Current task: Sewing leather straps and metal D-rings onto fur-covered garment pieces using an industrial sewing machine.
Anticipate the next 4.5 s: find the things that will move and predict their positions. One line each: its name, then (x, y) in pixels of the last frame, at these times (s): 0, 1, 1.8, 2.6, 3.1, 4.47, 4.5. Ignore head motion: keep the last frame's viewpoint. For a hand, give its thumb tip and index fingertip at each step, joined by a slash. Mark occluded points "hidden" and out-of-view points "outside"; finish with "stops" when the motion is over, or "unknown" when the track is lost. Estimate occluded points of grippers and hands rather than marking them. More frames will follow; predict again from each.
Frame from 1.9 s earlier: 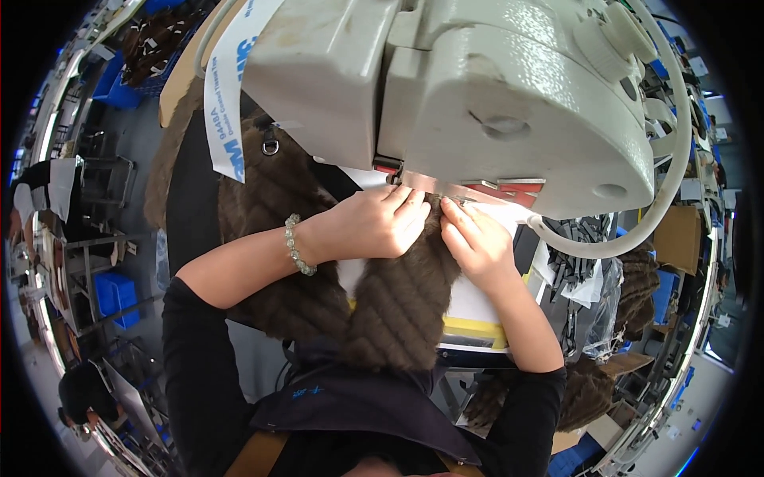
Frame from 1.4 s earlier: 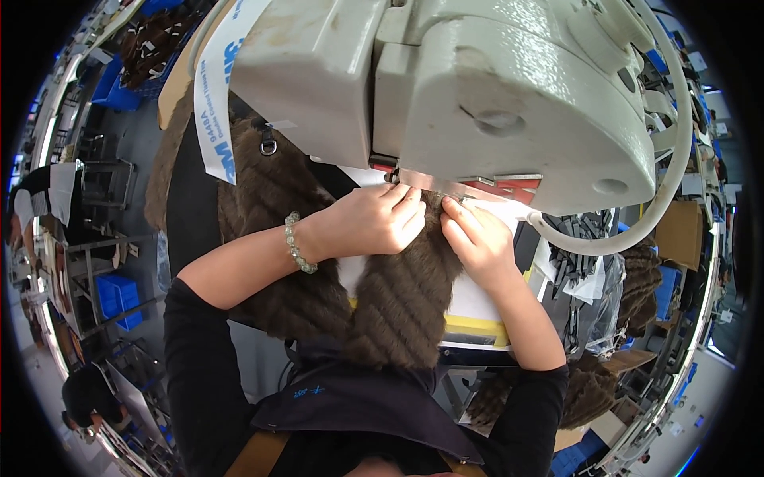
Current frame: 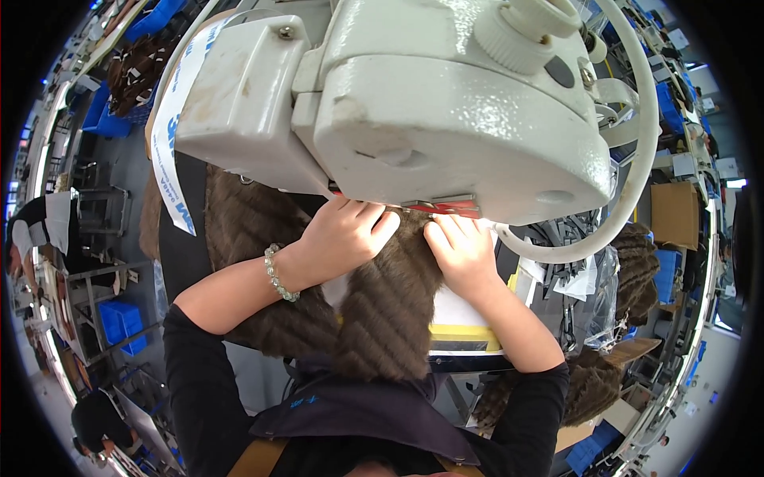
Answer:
left hand: (374, 223)/(387, 211) (372, 225)/(375, 216) (376, 219)/(395, 197) (375, 216)/(386, 205) (374, 249)/(376, 235) (398, 242)/(422, 226) (399, 242)/(423, 226)
right hand: (431, 241)/(430, 226) (439, 241)/(433, 224) (441, 237)/(434, 224) (439, 237)/(438, 224) (431, 250)/(423, 226) (415, 296)/(401, 277) (416, 297)/(401, 278)

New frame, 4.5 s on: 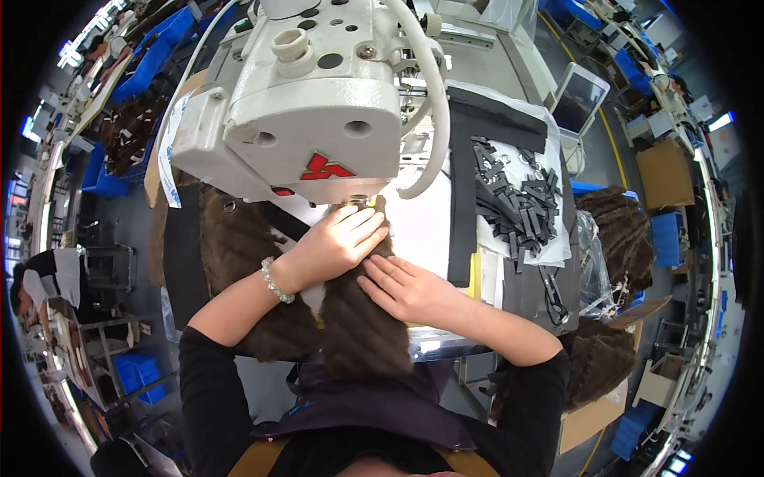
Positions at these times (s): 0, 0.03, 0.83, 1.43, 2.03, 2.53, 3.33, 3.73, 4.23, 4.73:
small black leather tab: hidden hidden hidden (518, 200) (434, 237) hidden hidden (386, 245) (387, 246) (380, 234)
left hand: (364, 245)/(382, 227) (365, 245)/(383, 227) (370, 243)/(382, 227) (372, 266)/(386, 261) (378, 267)/(391, 256) (371, 272)/(380, 271) (371, 281)/(380, 276) (370, 261)/(370, 259) (371, 269)/(369, 267) (366, 264)/(372, 260)
right hand: (387, 291)/(370, 275) (388, 292)/(370, 276) (522, 200)/(524, 196) (517, 195)/(518, 192) (438, 241)/(435, 234) (503, 167)/(503, 155) (518, 152)/(520, 147) (397, 241)/(400, 245) (384, 241)/(373, 230) (385, 245)/(369, 233)

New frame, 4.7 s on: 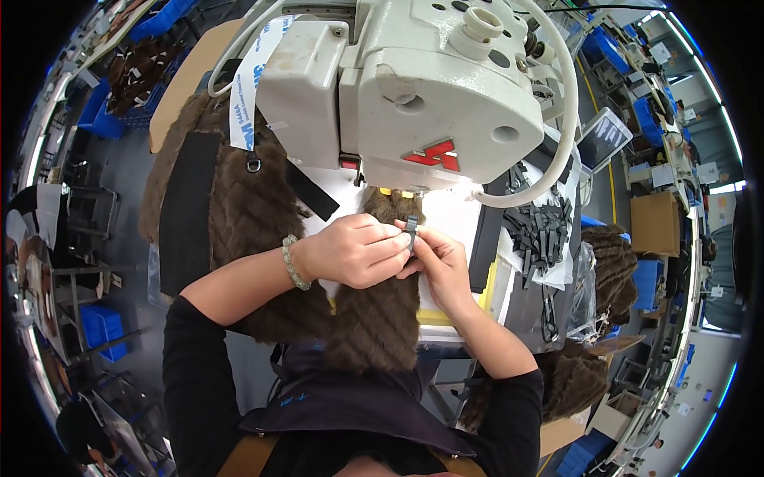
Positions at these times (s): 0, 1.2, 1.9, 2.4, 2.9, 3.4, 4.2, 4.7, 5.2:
small black leather tab: (411, 227) (411, 226) (410, 239) (406, 225) (406, 223) (413, 206) (402, 212) (404, 197) (399, 199)
metal D-ring: (412, 241) (410, 241) hidden hidden (407, 235) (413, 212) (401, 216) (402, 202) (398, 204)
left hand: (392, 255)/(401, 252) (395, 256)/(405, 254) (394, 260)/(385, 260) (397, 253)/(393, 253) (395, 251)/(396, 249) (389, 237)/(382, 239) (383, 218)/(384, 197) (379, 221)/(390, 195) (376, 214)/(389, 191)
right hand: (412, 239)/(395, 224) (417, 244)/(411, 226) (408, 250)/(405, 232) (410, 240)/(408, 216) (415, 240)/(410, 228) (416, 211)/(412, 201) (406, 216)/(402, 206) (411, 207)/(410, 197) (405, 209)/(402, 196)

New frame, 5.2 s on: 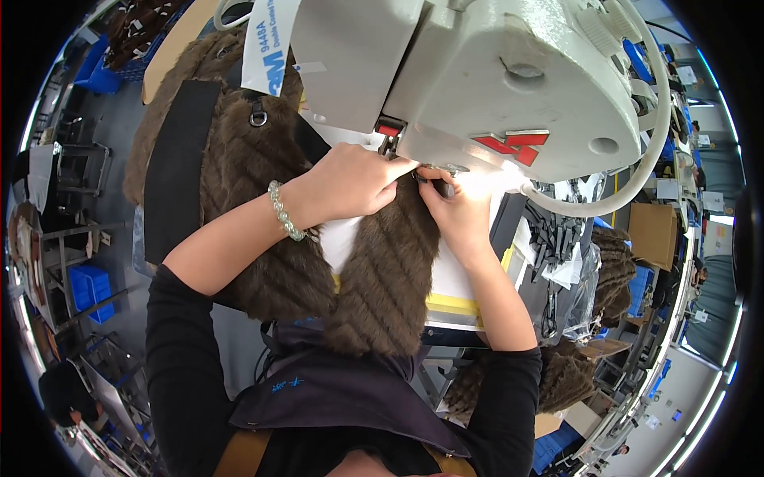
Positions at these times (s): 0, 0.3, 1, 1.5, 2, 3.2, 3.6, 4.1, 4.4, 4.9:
left hand: (392, 185)/(408, 161) (392, 184)/(406, 164) (389, 178)/(414, 157) (387, 183)/(404, 161) (391, 185)/(411, 156) (385, 199)/(415, 165) (380, 200)/(411, 165) (383, 195)/(413, 162) (382, 192)/(412, 161) (376, 203)/(407, 166)
right hand: (424, 183)/(422, 169) (422, 185)/(424, 172) (424, 176)/(434, 167) (424, 175)/(428, 165) (421, 168)/(429, 162) (437, 185)/(432, 174) (438, 184)/(430, 172) (441, 182)/(433, 168) (442, 174)/(446, 164) (435, 186)/(438, 165)

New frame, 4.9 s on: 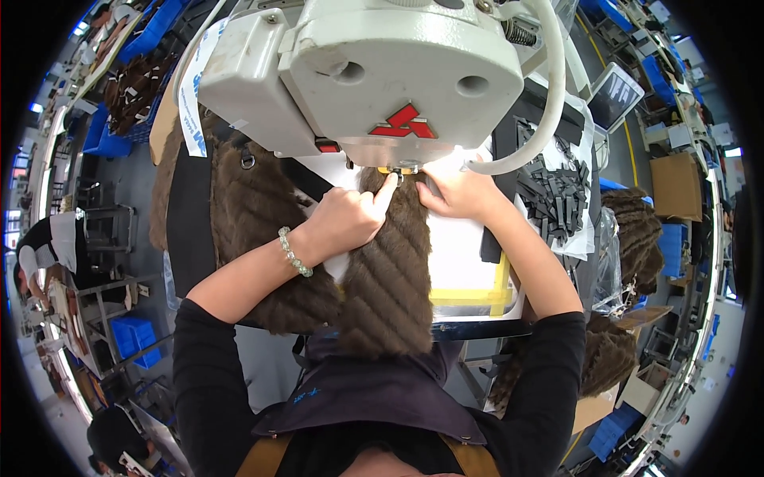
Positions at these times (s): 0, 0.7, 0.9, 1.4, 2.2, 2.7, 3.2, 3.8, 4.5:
brown fur panel: (389, 266) (389, 264) (388, 267) (394, 284) (391, 286) (389, 285) (390, 292) (387, 304) (571, 365)
small black leather tab: (398, 172) (398, 172) (398, 168) (425, 216) (417, 244) (416, 247) (414, 248) hidden hidden
metal D-ring: (398, 180) (398, 180) (395, 178) (419, 234) (410, 258) (410, 260) (407, 263) hidden hidden
black leather strap: hidden hidden hidden (435, 181) (420, 202) (422, 204) (420, 203) (409, 228) (604, 308)
left hand: (372, 214)/(392, 174) (383, 210)/(391, 194) (394, 225)/(395, 204) (414, 250)/(419, 191) (397, 249)/(416, 211) (393, 248)/(413, 208) (385, 252)/(407, 215) (393, 249)/(395, 174) (385, 236)/(384, 224)
right hand: (422, 186)/(418, 166) (436, 191)/(435, 189) (412, 207)/(414, 206) (426, 258)/(424, 230) (434, 248)/(431, 252) (433, 248)/(429, 255) (412, 269)/(426, 246) (425, 273)/(425, 261) (626, 357)/(629, 320)

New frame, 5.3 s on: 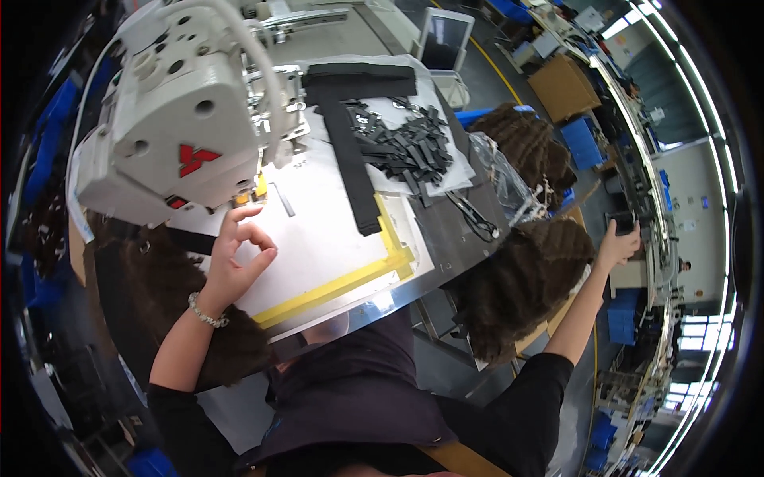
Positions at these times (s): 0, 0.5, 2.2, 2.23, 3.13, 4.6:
black leather strap: (350, 167) (350, 179) (269, 225) (269, 225) (258, 215) (249, 198)
left hand: (270, 252)/(258, 212) (280, 250)/(266, 239) (287, 256)/(288, 253) (287, 257)/(288, 253) (279, 246)/(277, 227) (296, 254)/(281, 212)
right hand: (613, 219)/(637, 220) (381, 200)/(366, 177) (307, 233)/(290, 223) (307, 231)/(288, 221) (310, 222)/(286, 214) (308, 219)/(289, 214)

